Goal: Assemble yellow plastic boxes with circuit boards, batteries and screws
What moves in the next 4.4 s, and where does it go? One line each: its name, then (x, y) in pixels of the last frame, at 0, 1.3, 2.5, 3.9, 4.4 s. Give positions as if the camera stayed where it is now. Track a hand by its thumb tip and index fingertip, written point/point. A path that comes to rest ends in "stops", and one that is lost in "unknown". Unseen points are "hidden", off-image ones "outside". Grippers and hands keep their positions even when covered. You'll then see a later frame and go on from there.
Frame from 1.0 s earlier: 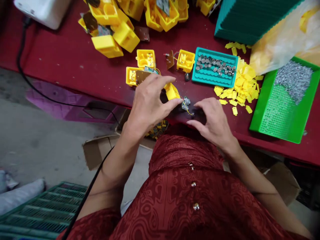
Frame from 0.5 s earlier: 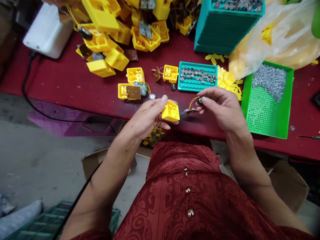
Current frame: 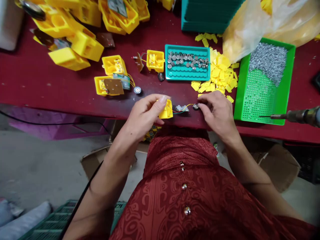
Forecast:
yellow plastic box: (166, 109) (173, 110) (165, 109) (162, 118) (160, 118)
small wired circuit board: (182, 109) (170, 86) (165, 88) (168, 131) (170, 117)
small round buzzer: (196, 107) (179, 109) (170, 111) (166, 123) hidden
left hand: (171, 95)/(171, 104) (173, 108)/(179, 96) (180, 111)/(170, 98) (166, 121)/(168, 106) (165, 128)/(167, 104)
right hand: (199, 105)/(196, 104) (179, 111)/(177, 110) (192, 101)/(194, 97) (173, 127)/(168, 132) (173, 116)/(172, 119)

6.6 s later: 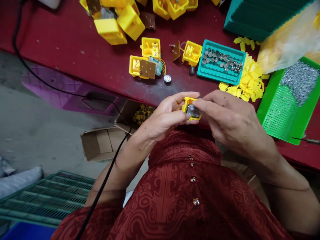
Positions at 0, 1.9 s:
yellow plastic box: (192, 109) (236, 111)
small wired circuit board: (193, 111) (236, 111)
left hand: (197, 119)/(201, 98) (244, 112)/(240, 103)
right hand: (204, 110)/(195, 114) (276, 102)/(292, 78)

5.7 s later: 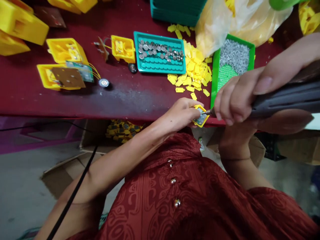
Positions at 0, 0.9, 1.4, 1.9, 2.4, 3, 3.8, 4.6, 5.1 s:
yellow plastic box: (201, 116) (151, 93) (138, 88) (142, 86) (142, 88) (151, 103) (153, 99) (149, 95) (148, 93)
small wired circuit board: (201, 117) (144, 90) hidden hidden hidden hidden hidden hidden hidden
left hand: (203, 117)/(206, 120) (164, 92)/(164, 80) (135, 72)/(145, 77) (133, 71)/(147, 77) (132, 71)/(147, 78) (150, 82)/(156, 96) (149, 83)/(160, 91) (145, 82)/(155, 83) (140, 83)/(151, 84)

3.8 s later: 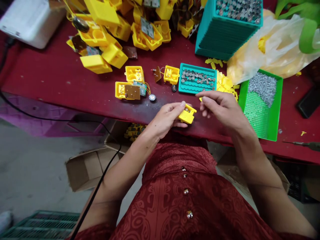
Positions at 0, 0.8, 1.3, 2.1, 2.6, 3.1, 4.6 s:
yellow plastic box: (187, 114) (185, 111) (186, 109) (185, 105) (184, 106) (185, 106) (192, 109)
left hand: (188, 102)/(194, 108) (186, 101)/(191, 102) (183, 102)/(188, 102) (183, 98)/(186, 95) (185, 99)/(187, 98) (190, 106)/(190, 100) (198, 110)/(197, 104)
right hand: (198, 98)/(197, 103) (186, 106)/(184, 105) (207, 85)/(211, 86) (211, 89)/(210, 90) (186, 101)/(185, 103) (180, 104)/(194, 101) (200, 106)/(199, 110)

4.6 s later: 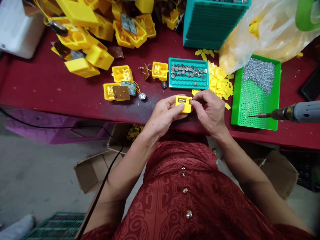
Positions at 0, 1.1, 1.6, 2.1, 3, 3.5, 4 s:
yellow plastic box: (183, 104) (180, 102) (180, 103) (181, 106) (189, 114) (197, 111) (204, 110)
grey electric screwdriver: (302, 112) (302, 112) (302, 112) (302, 112) (302, 112) (302, 112) outside
yellow battery cover: hidden (194, 93) (180, 101) (181, 102) (191, 113) (199, 108) (206, 108)
left hand: (189, 104)/(189, 99) (183, 103)/(179, 90) (184, 107)/(182, 92) (184, 103)/(184, 96) (193, 119)/(192, 106) (207, 116)/(197, 102) (214, 115)/(204, 102)
right hand: (191, 100)/(191, 104) (196, 96)/(192, 95) (181, 101)/(188, 99) (183, 104)/(187, 103) (188, 112)/(189, 110) unknown

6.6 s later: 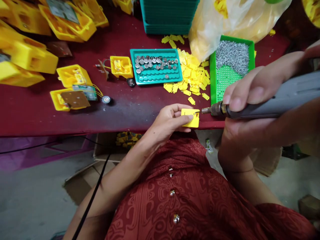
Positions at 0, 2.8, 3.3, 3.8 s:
left hand: (196, 118)/(192, 110) (185, 122)/(194, 114) (119, 148)/(126, 149) (113, 59)/(122, 58)

